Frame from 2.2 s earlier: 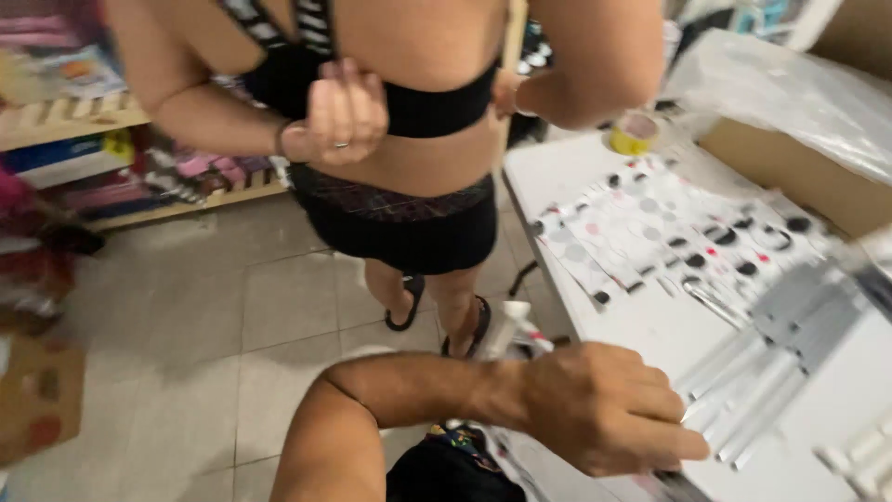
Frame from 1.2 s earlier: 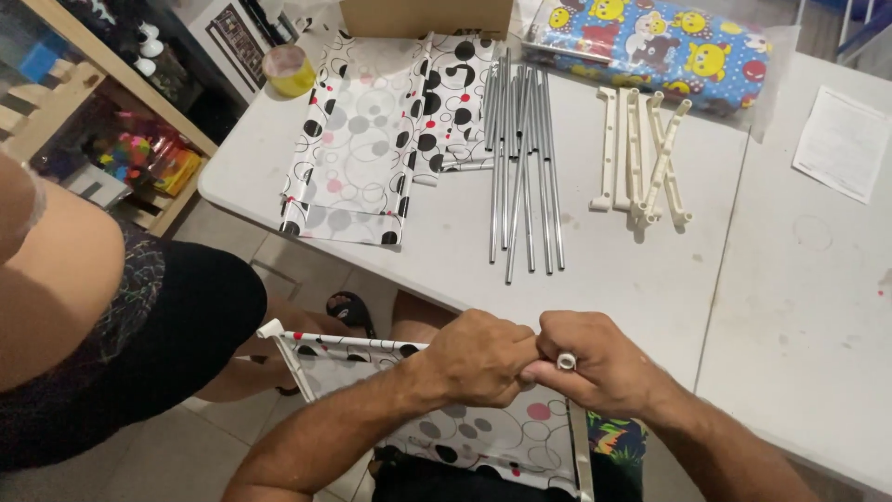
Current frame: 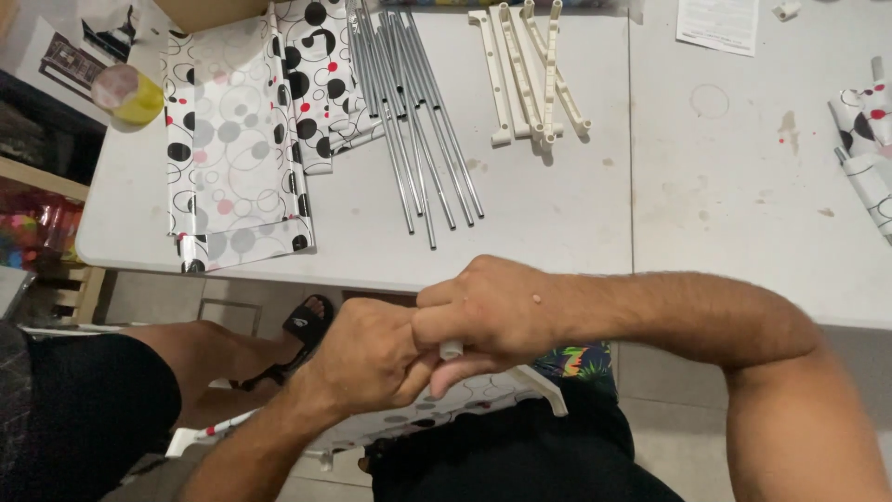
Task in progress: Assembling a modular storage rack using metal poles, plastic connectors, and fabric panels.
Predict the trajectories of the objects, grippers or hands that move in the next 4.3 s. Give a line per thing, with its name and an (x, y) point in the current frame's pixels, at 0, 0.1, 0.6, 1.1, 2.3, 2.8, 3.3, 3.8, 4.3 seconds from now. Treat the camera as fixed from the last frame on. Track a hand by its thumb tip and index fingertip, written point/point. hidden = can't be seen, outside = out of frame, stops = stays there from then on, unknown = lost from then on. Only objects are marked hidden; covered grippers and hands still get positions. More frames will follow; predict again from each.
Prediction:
large circle-patterned fabric panel: (432, 411) (428, 428) (419, 450) hidden (234, 439) (200, 445) (169, 467) (385, 360) (417, 368)
white plastic connector bar: (527, 376) (518, 396) (515, 421) (431, 363) (442, 356) (487, 385) (481, 375) (459, 345) (457, 343)
white plastic connector bar: (188, 441) (164, 449) (129, 482) hidden (163, 472) (103, 470) (78, 498) (143, 442) (193, 399)
left hand: (446, 347)/(437, 346) (455, 373)/(436, 368) (463, 377)/(430, 390) (373, 414)/(364, 419) (440, 373)/(419, 372) (490, 388)/(442, 391) (475, 385)/(452, 366) (490, 421)/(440, 429) (416, 330)/(406, 318)
right hand: (438, 398)/(436, 350) (441, 409)/(443, 364) (453, 412)/(463, 381) (468, 349)/(468, 328) (434, 410)/(425, 345) (458, 439)/(479, 384) (459, 431)/(471, 370) (411, 303)/(409, 289) (436, 351)/(386, 295)

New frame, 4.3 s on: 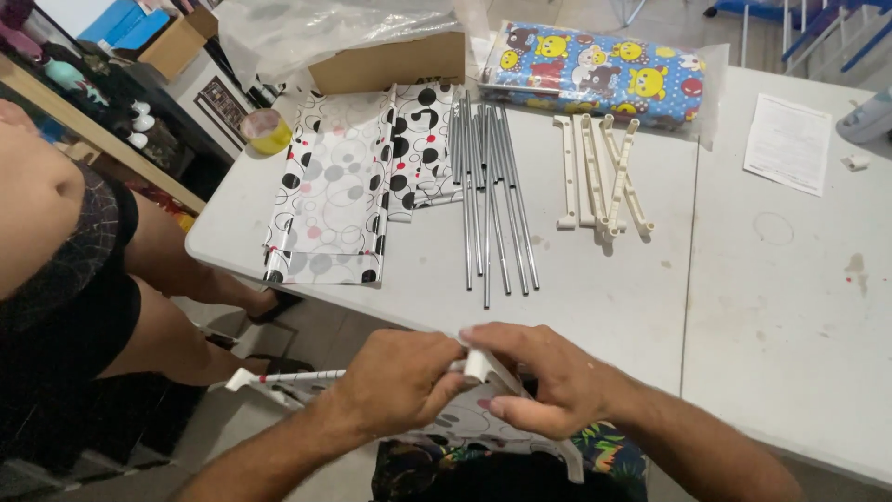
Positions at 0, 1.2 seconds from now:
left hand: (467, 378)/(458, 365) (501, 432)/(473, 421)
right hand: (491, 397)/(464, 335) (495, 446)/(483, 424)

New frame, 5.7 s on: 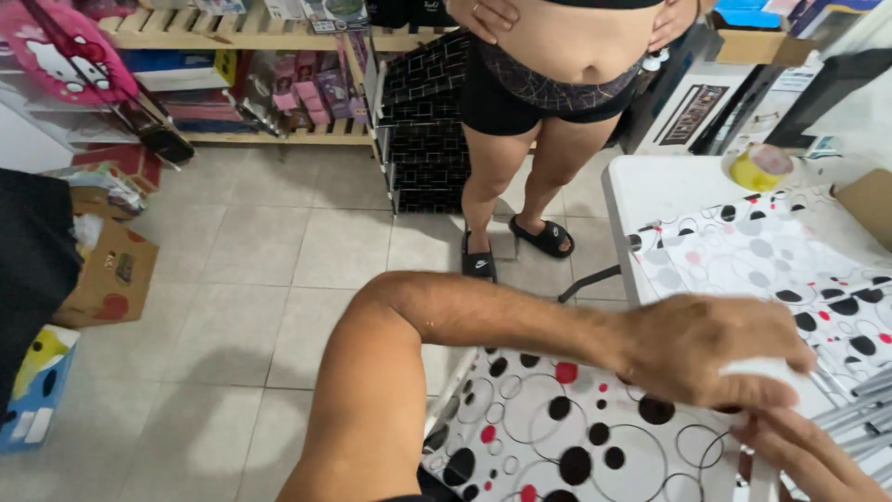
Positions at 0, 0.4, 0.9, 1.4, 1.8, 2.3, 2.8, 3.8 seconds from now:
large circle-patterned fabric panel: (571, 435) (563, 461) (533, 460) hidden hidden hidden outside (590, 490)
white plastic connector bar: (764, 471) outside outside outside outside outside outside outside
white plastic connector bar: (446, 397) (466, 390) (477, 359) (501, 275) (530, 284) (544, 289) (562, 300) (605, 326)
left hand: (777, 415)/(785, 396) (750, 484)/(726, 465) outside outside outside outside outside (729, 493)/(676, 452)
right hand: (767, 485)/(733, 440) outside/(808, 501) outside outside outside outside outside outside

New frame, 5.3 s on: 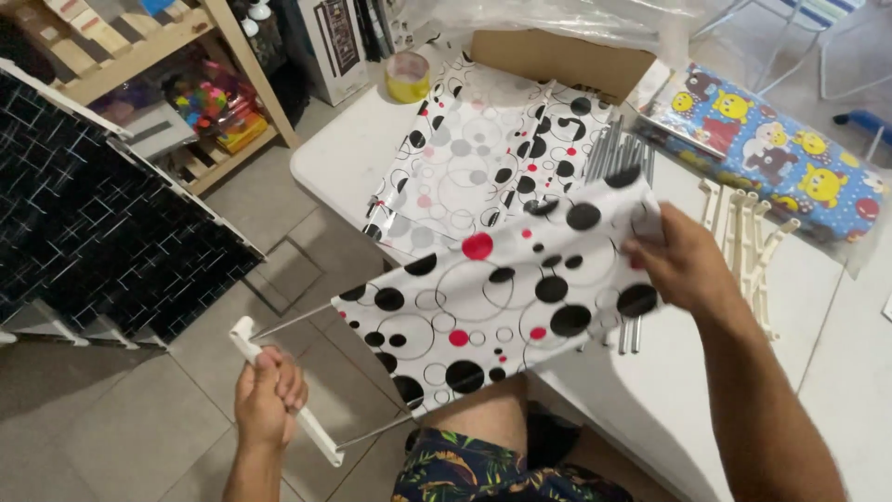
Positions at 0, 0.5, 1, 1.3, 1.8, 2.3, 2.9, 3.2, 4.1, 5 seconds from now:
large circle-patterned fabric panel: (495, 300) (447, 172) (460, 162) stops
white plastic connector bar: (286, 393) (240, 377) (183, 357) (345, 325) (494, 396) (513, 315) (505, 245) (457, 249) (392, 296) (530, 107)
long metal pole: (295, 319) (314, 305) (338, 286) (498, 284) (639, 274) (656, 248) (640, 251) (767, 244) (656, 280) hidden
long metal pole: (379, 430) (423, 409) (472, 385) (520, 400) (630, 453) (601, 380) (573, 363) (578, 324) (535, 383) (602, 289)
right hand: (629, 247)/(636, 233) (502, 76)/(498, 51) (492, 207)/(466, 240) (644, 300)/(651, 323) (814, 363)/(847, 387) (804, 326)/(820, 369) (760, 326)/(748, 361) (880, 319)/(870, 342) (653, 303)/(661, 293) (717, 355)/(732, 377)

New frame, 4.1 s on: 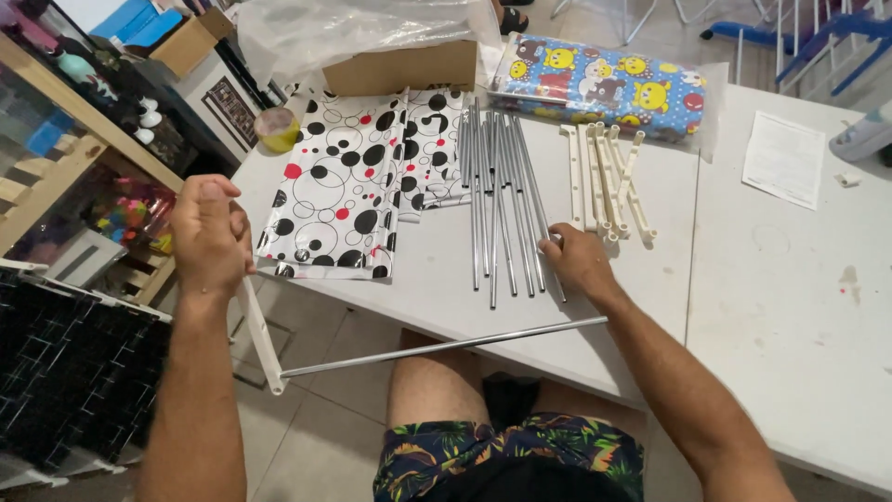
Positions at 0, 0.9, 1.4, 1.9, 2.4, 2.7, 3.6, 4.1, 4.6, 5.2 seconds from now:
white plastic connector bar: (251, 307) (304, 112) (352, 80) (342, 88) (343, 115) (213, 165) (456, 236) (561, 167) stops
long metal pole: (446, 346) (489, 247) (477, 262) (474, 217) (480, 256) (639, 204) (542, 213) hidden hidden hidden
left hand: (202, 179)/(238, 193) (292, 208)/(327, 225) (314, 217)/(326, 240) (331, 163)/(345, 207) (331, 194)/(352, 231) (262, 241)/(282, 266) (445, 280)/(451, 276) (572, 214)/(561, 191) (573, 149)/(601, 96) (641, 316)/(650, 307)
right hand: (543, 243)/(552, 232) (595, 265)/(618, 280) (565, 288)/(596, 307) (592, 237)/(621, 247) (603, 280)/(626, 280) (680, 255)/(687, 271) (592, 294)/(602, 278) (622, 315)/(627, 305) (629, 313)/(629, 308) (707, 325)/(703, 318)

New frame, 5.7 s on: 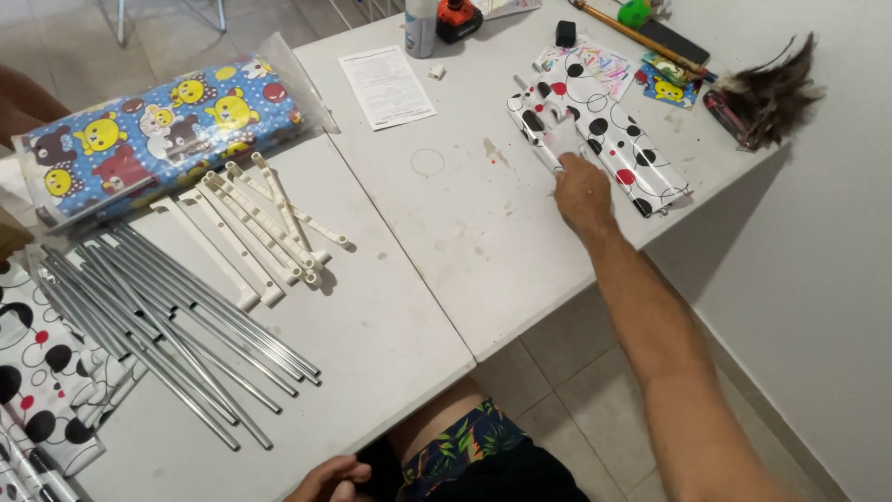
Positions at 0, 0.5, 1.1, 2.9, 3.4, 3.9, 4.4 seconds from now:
small circle-patterned fabric piece: (555, 146) (431, 303) (409, 329) (372, 251) (371, 281) (343, 278) (16, 414)
short metal rod: hidden (387, 337) hidden hidden hidden hidden (306, 313)
short metal rod: hidden (481, 283) hidden hidden hidden hidden (171, 463)
right hand: (558, 178)/(560, 169) (405, 377)/(398, 352) (457, 285)/(461, 255) (408, 180)/(410, 185) (366, 251)/(355, 242) (360, 258)/(354, 253) (348, 314)/(351, 310)

